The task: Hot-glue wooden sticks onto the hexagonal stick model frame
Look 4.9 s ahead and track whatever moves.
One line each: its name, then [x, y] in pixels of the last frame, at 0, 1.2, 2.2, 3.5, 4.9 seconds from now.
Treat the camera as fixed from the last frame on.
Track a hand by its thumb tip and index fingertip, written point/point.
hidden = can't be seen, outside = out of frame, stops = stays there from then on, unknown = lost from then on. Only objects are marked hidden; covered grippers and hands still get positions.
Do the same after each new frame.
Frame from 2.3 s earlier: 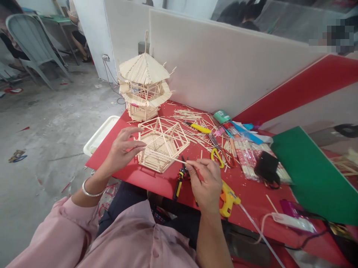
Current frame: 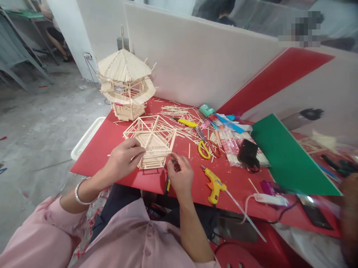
thin wooden stick: [157, 152] [156, 150] [154, 151] [156, 153] [185, 171]
left hand: [143, 152]/[146, 153] [144, 152]/[148, 154] [140, 154]/[143, 155] [138, 155]/[142, 156] [168, 173]/[171, 176]
right hand: [171, 161]/[170, 154] [166, 152]/[164, 146] [166, 151]/[164, 148] [169, 154]/[169, 147] [166, 178]/[181, 166]

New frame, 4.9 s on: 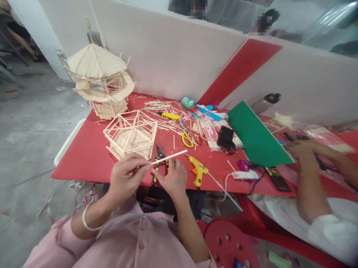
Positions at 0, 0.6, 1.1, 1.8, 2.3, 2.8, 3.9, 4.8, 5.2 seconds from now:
thin wooden stick: [165, 159] [169, 153] [169, 147] [175, 155] [177, 160] [172, 157] [169, 158] hidden hidden
black and yellow cutting pliers: [159, 161] [178, 172] [190, 173] [169, 177] [170, 181] hidden [172, 183] [170, 163] [169, 163]
left hand: [149, 163]/[152, 165] [166, 160]/[162, 162] [164, 157]/[161, 157] [161, 161]/[160, 163] [163, 165]/[160, 174] [163, 162]/[157, 172] [168, 164]/[170, 157] [137, 141]/[133, 145] [141, 144]/[136, 146]
right hand: [153, 170]/[167, 157] [181, 176]/[175, 169] [195, 196]/[177, 172] [166, 193]/[170, 166] [166, 196]/[170, 169] unknown

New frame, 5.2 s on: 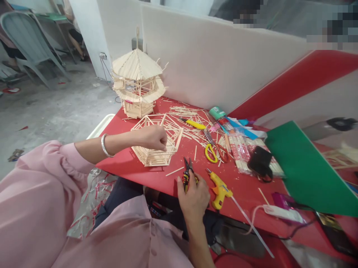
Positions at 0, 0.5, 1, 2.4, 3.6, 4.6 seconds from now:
thin wooden stick: hidden hidden hidden hidden [169, 181] [184, 171]
left hand: [164, 149]/[159, 149] [163, 149]/[160, 151] [164, 149]/[160, 150] [164, 149]/[161, 151] [166, 179]/[166, 181] [188, 173]/[183, 177]
right hand: [180, 177]/[190, 171] [181, 177]/[188, 172] [180, 178]/[187, 172] [180, 179]/[186, 172] [178, 182]/[172, 182] [211, 149]/[216, 144]

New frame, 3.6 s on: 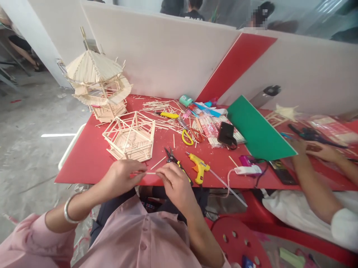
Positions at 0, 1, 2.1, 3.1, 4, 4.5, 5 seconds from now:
thin wooden stick: [150, 173] [162, 160] [152, 166] hidden [124, 186] [125, 183] hidden
scissors with yellow and red handles: [189, 132] [187, 131] [167, 179] [143, 200] [142, 195] stops
left hand: [146, 173]/[148, 174] [164, 161]/[162, 166] [155, 165]/[156, 172] [128, 187]/[135, 193] [125, 182]/[129, 191] stops
right hand: [157, 172]/[152, 174] [186, 135]/[190, 130] [162, 185]/[159, 170] [147, 206]/[139, 198] [147, 200]/[136, 188] [147, 197]/[139, 187] [147, 197]/[139, 185]

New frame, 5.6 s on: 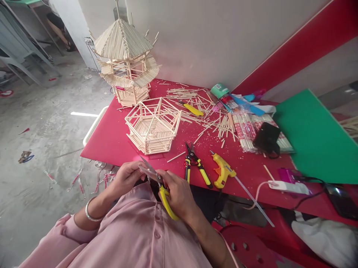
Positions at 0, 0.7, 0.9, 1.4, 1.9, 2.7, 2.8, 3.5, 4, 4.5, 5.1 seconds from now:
thin wooden stick: hidden [150, 146] [160, 128] [167, 133] [172, 137] [172, 137] [172, 137] [174, 136] [176, 135] [173, 133] [171, 138]
scissors with yellow and red handles: [161, 183] [194, 139] [191, 128] [192, 126] [192, 126] [192, 126] [192, 126] [192, 126] [189, 125] [204, 139] [183, 152]
left hand: [146, 167]/[148, 178] [152, 145]/[152, 147] [159, 129]/[154, 135] [165, 131]/[165, 134] [165, 134]/[165, 136] [164, 135]/[165, 137] [164, 135]/[164, 137] [165, 134]/[166, 137] [177, 139]/[174, 141] [176, 135]/[173, 132] [175, 137]/[175, 136]
right hand: [163, 187]/[155, 174] [190, 139]/[195, 137] [188, 129]/[191, 130] [186, 140]/[183, 138] [176, 143]/[173, 141] [176, 143]/[173, 142] [176, 143]/[172, 142] [190, 140]/[187, 138] [184, 130]/[191, 124] [191, 138]/[201, 127] [173, 152]/[181, 135]

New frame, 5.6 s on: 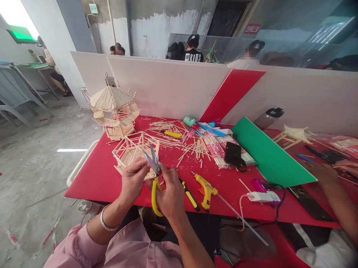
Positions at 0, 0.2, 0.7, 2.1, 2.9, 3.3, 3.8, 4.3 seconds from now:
thin wooden stick: [150, 165] [150, 166] [151, 166] [125, 170] [127, 169] [130, 158] [149, 165] [154, 164]
scissors with yellow and red handles: [157, 176] [157, 176] [156, 178] [132, 180] [134, 183] [169, 165] [170, 152] [169, 150]
left hand: [151, 164]/[152, 164] [152, 164]/[151, 163] [153, 166]/[150, 164] [127, 169]/[128, 170] [127, 170]/[127, 169] [130, 168]/[130, 164] [148, 166]/[148, 166] [152, 167]/[150, 169]
right hand: [152, 178]/[158, 162] [152, 178]/[157, 162] [153, 179]/[154, 165] [129, 185]/[137, 166] [132, 184]/[136, 169] [161, 164]/[166, 157] [171, 153]/[172, 151] [157, 160]/[155, 163]

